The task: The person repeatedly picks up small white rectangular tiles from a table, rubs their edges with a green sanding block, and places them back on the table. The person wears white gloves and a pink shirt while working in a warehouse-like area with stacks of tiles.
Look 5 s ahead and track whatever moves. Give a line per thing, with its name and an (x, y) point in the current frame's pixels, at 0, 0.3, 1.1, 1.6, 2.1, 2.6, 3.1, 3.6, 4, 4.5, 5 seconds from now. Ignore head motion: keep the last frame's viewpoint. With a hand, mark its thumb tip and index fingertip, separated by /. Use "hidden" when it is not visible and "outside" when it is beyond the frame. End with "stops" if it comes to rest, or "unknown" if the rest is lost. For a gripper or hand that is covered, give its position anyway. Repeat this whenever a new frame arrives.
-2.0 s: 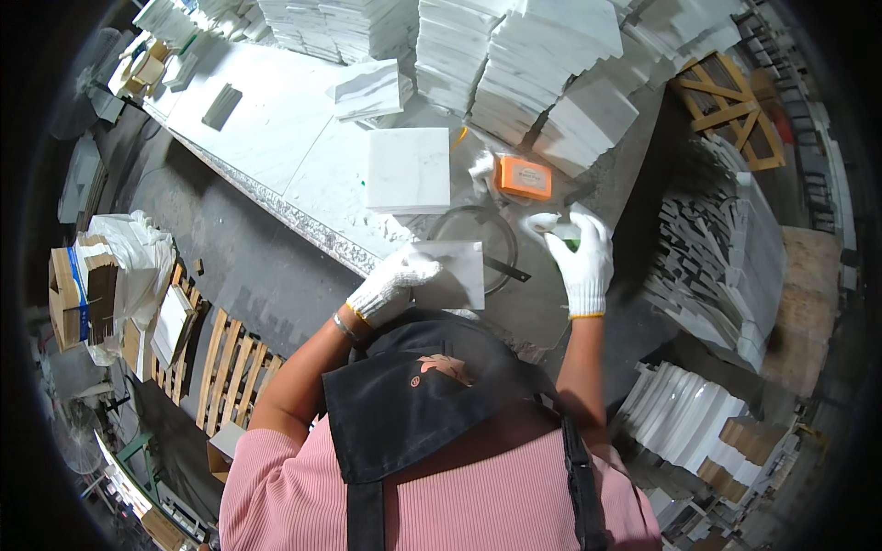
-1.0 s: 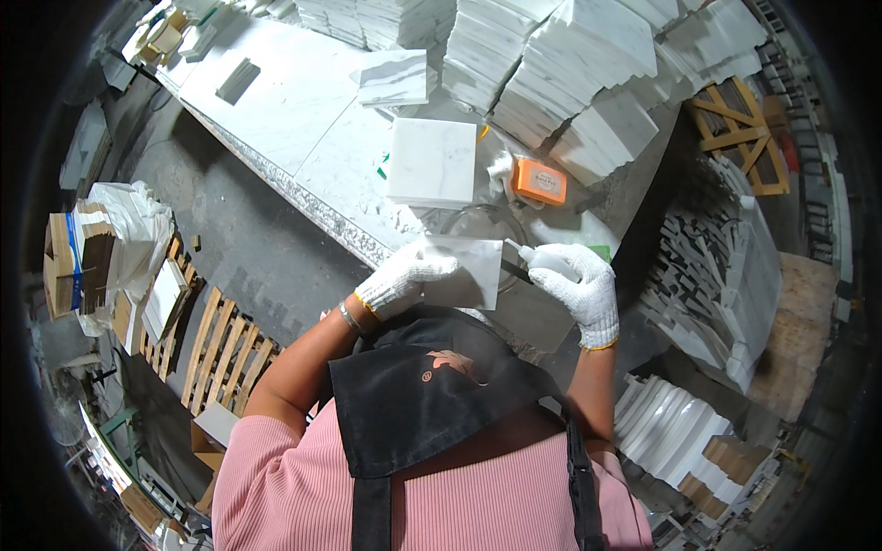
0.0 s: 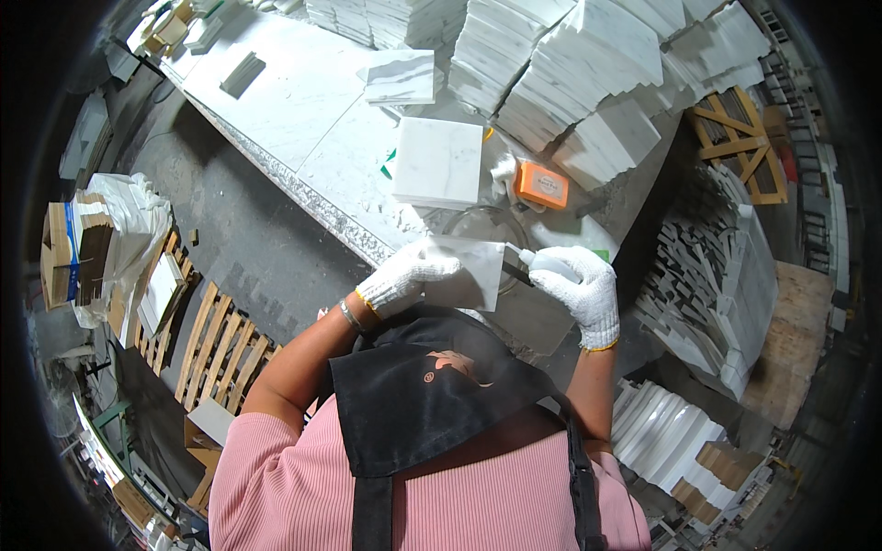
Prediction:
white square marble tile: (464, 274) (464, 274) (475, 257) (461, 265) (455, 276) (444, 169) (449, 156) (456, 166) stops
small white glue bottle: (539, 262) (560, 248) (569, 228) stops
flat metal scraper blade: (517, 274) (517, 274) (517, 274) (517, 274) (513, 273) (537, 267) (527, 211) (487, 156) (486, 160) (476, 154) (485, 153)
left hand: (453, 267)/(461, 258) (457, 271)/(471, 270) (463, 257)/(470, 251) (471, 272)/(473, 245) (443, 262)/(454, 242) (458, 157)/(470, 140) (448, 154)/(488, 99) (431, 218)/(455, 124) (433, 212)/(456, 125) (433, 206)/(456, 126) (429, 192)/(457, 127)
right hand: (535, 276)/(542, 258) (564, 266)/(562, 250) (572, 235)/(579, 216) (530, 282)/(544, 268) (511, 276)/(518, 267) (545, 290)/(549, 279) (533, 252)/(543, 233) (514, 209)/(519, 190) (512, 220)/(518, 194) (487, 223)/(494, 192) (512, 214)/(515, 190)

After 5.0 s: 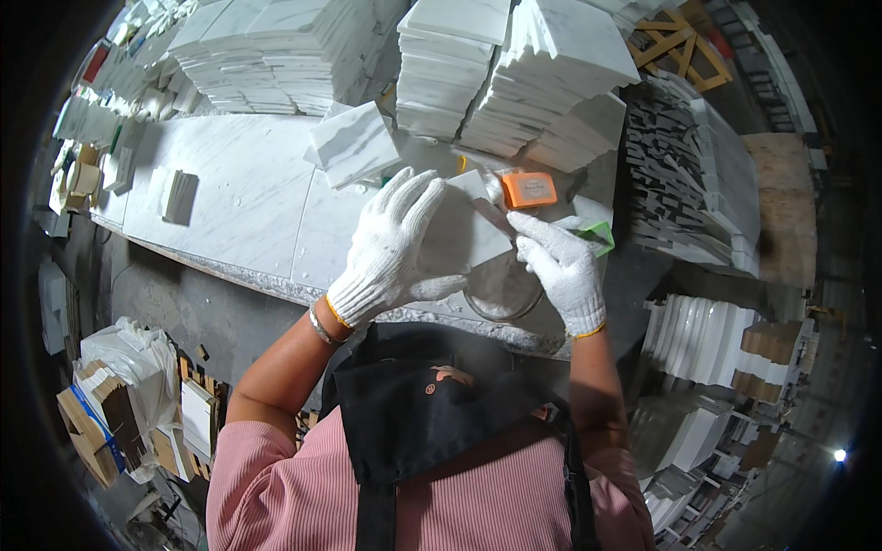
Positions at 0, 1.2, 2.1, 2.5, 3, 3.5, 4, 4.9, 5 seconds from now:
green sanding block: (595, 240) (595, 240) (587, 243) (590, 248) (523, 239) (522, 225) (525, 255) (521, 227) (523, 251)
flat metal scraper blade: (495, 218) (429, 313) hidden hidden hidden hidden hidden hidden hidden
left hand: (434, 252)/(438, 181) (453, 346)/(452, 319) (450, 267)/(458, 187) (460, 276)/(472, 185) (462, 271)/(459, 187) stops
right hand: (524, 244)/(517, 219) (464, 339)/(461, 296) (592, 271)/(604, 227) (593, 260)/(597, 230) (530, 225)/(529, 192) (524, 217)/(531, 185) (522, 240)/(537, 200) (518, 219)/(527, 188) (520, 238)/(536, 201)

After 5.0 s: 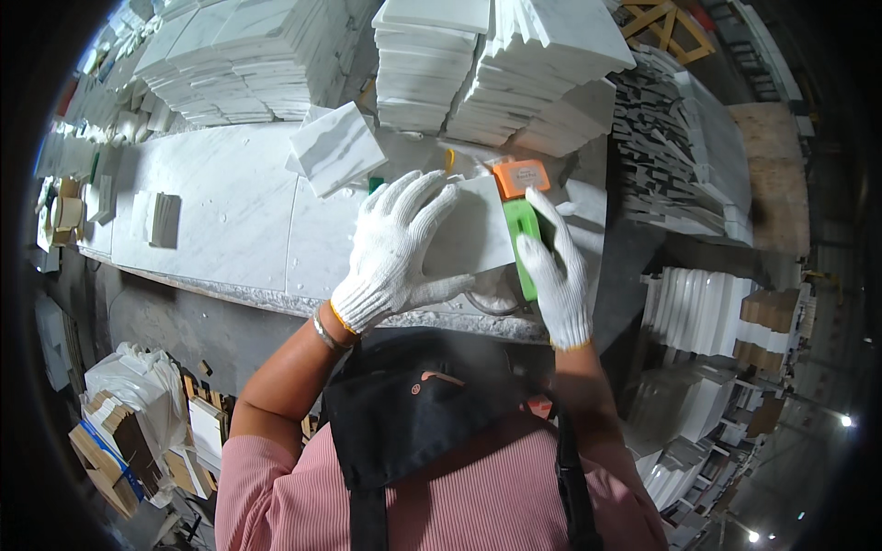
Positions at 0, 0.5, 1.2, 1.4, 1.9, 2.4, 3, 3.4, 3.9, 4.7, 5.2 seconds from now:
white square marble tile: (469, 227) (463, 228) (469, 251) (470, 249) (467, 249) (470, 249) (468, 249) (469, 252) (470, 249) (467, 243) (464, 243)
green sanding block: (524, 247) (546, 251) (537, 245) (530, 222) (531, 240) (526, 243) (530, 242) (521, 260) (527, 229) (578, 265) (578, 265)
left hand: (459, 273)/(455, 191) (464, 285)/(441, 194) (456, 294)/(457, 218) (444, 283)/(462, 218) (444, 268)/(464, 220) (451, 280)/(457, 219) (457, 283)/(463, 218) (457, 289)/(461, 219) (458, 287)/(461, 218) (469, 302)/(433, 226) (475, 287)/(444, 222)
right hand: (519, 233)/(532, 193) (566, 229)/(545, 207) (552, 229)/(552, 194) (535, 212)/(542, 186) (532, 222)/(544, 194) (523, 230)/(546, 194) (528, 228)/(542, 197) (518, 244)/(548, 200) (522, 220)/(542, 189) (558, 254)/(590, 214) (517, 174)/(511, 158)

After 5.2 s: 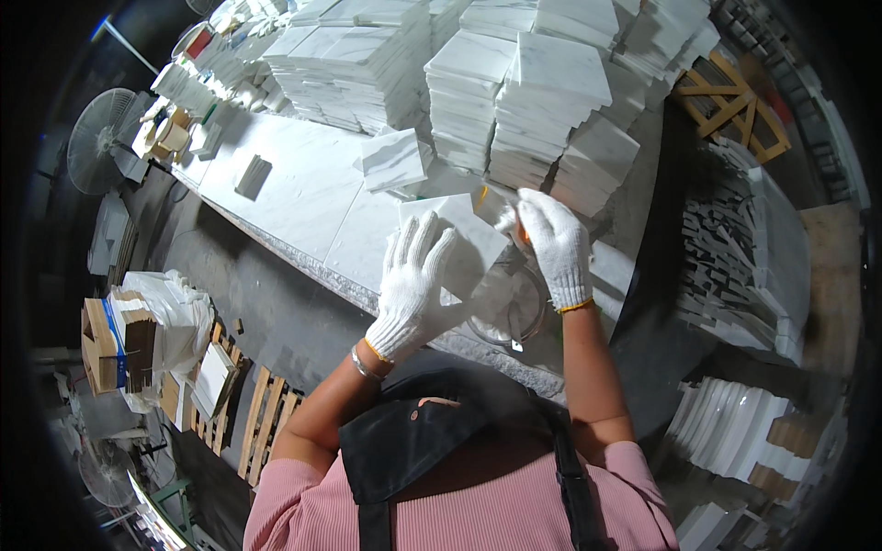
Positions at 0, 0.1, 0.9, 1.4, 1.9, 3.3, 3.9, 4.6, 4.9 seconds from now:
white square marble tile: (460, 251) (460, 251) (465, 250) (463, 253) (451, 239) (453, 235) stops
flat metal scraper blade: hidden hidden hidden hidden hidden (544, 227) (465, 228) (470, 243) (473, 241)
left hand: (469, 301)/(449, 230) (470, 301)/(450, 229) (463, 297)/(450, 226) (458, 308)/(436, 217) (448, 265)/(446, 226) (445, 253)/(452, 225) stops
right hand: (524, 208)/(525, 196) (498, 208)/(497, 201) (522, 269)/(516, 243) (501, 259)/(501, 240) (489, 267)/(490, 238) (565, 251)/(554, 229) (519, 237)/(486, 213) (534, 254)/(495, 225) (530, 251)/(499, 223)

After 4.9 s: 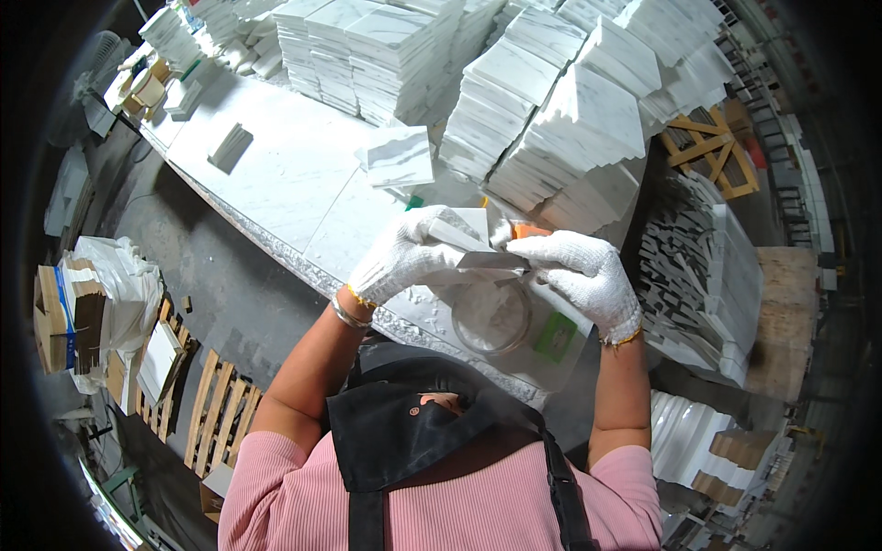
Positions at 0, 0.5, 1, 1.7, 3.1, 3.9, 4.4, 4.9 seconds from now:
white square marble tile: (471, 248) (474, 249) (473, 252) (483, 265) (474, 239) (475, 234) (477, 247) (478, 246)
flat metal scraper blade: (492, 260) (503, 242) (516, 242) (555, 259) (578, 256) (487, 248) (493, 239) (511, 237)
left hand: (462, 266)/(470, 237) (467, 271)/(473, 236) (465, 264)/(467, 240) (469, 277)/(472, 255) (457, 259)/(467, 230) (449, 252)/(474, 233) (451, 256)/(467, 236) (457, 259)/(469, 235)
right hand: (545, 278)/(522, 247) (535, 274)/(527, 248) (532, 284)/(533, 253) (555, 306)/(572, 274) (557, 278)/(567, 259) (531, 269)/(518, 237) (534, 271)/(521, 243) (535, 275)/(536, 246)

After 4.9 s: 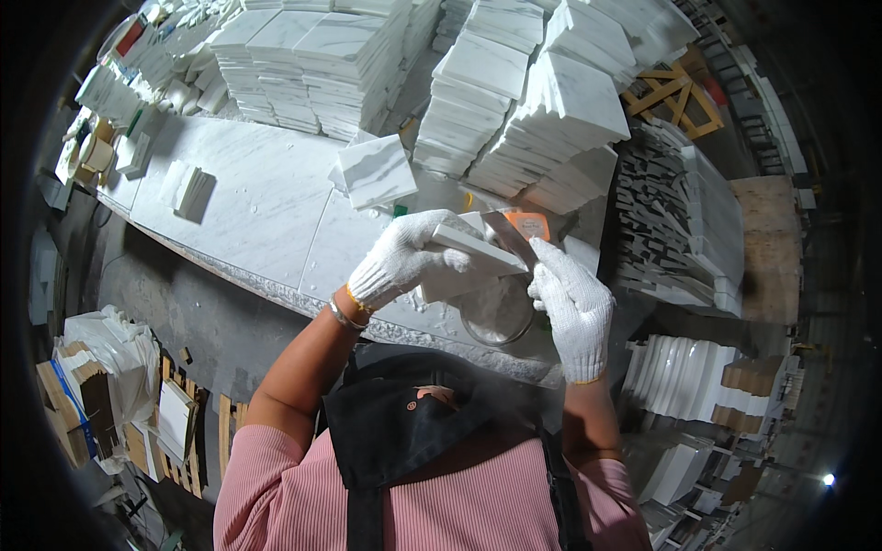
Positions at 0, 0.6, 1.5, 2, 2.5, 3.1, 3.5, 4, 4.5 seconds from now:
white square marble tile: (478, 251) (478, 249) (465, 282) (430, 274) (411, 283) (410, 268) (418, 259) (402, 267) (477, 258)
flat metal scraper blade: (511, 238) (506, 238) (484, 295) (469, 332) (459, 364) (452, 350) (405, 346) (415, 274) (477, 289)
left hand: (461, 268)/(467, 241) (463, 270)/(467, 242) (448, 259)/(452, 249) (445, 290)/(453, 270) (445, 271)/(453, 257) (442, 252)/(452, 247) (435, 238)/(445, 237) (420, 253)/(438, 252) (472, 256)/(502, 233)
right hand: (541, 271)/(537, 242) (529, 279)/(532, 250) (560, 326)/(572, 307) (462, 368)/(466, 364) (451, 393)/(460, 384) (448, 377)/(456, 372) (413, 368)/(418, 364) (432, 313)/(447, 302) (482, 322)/(476, 315)

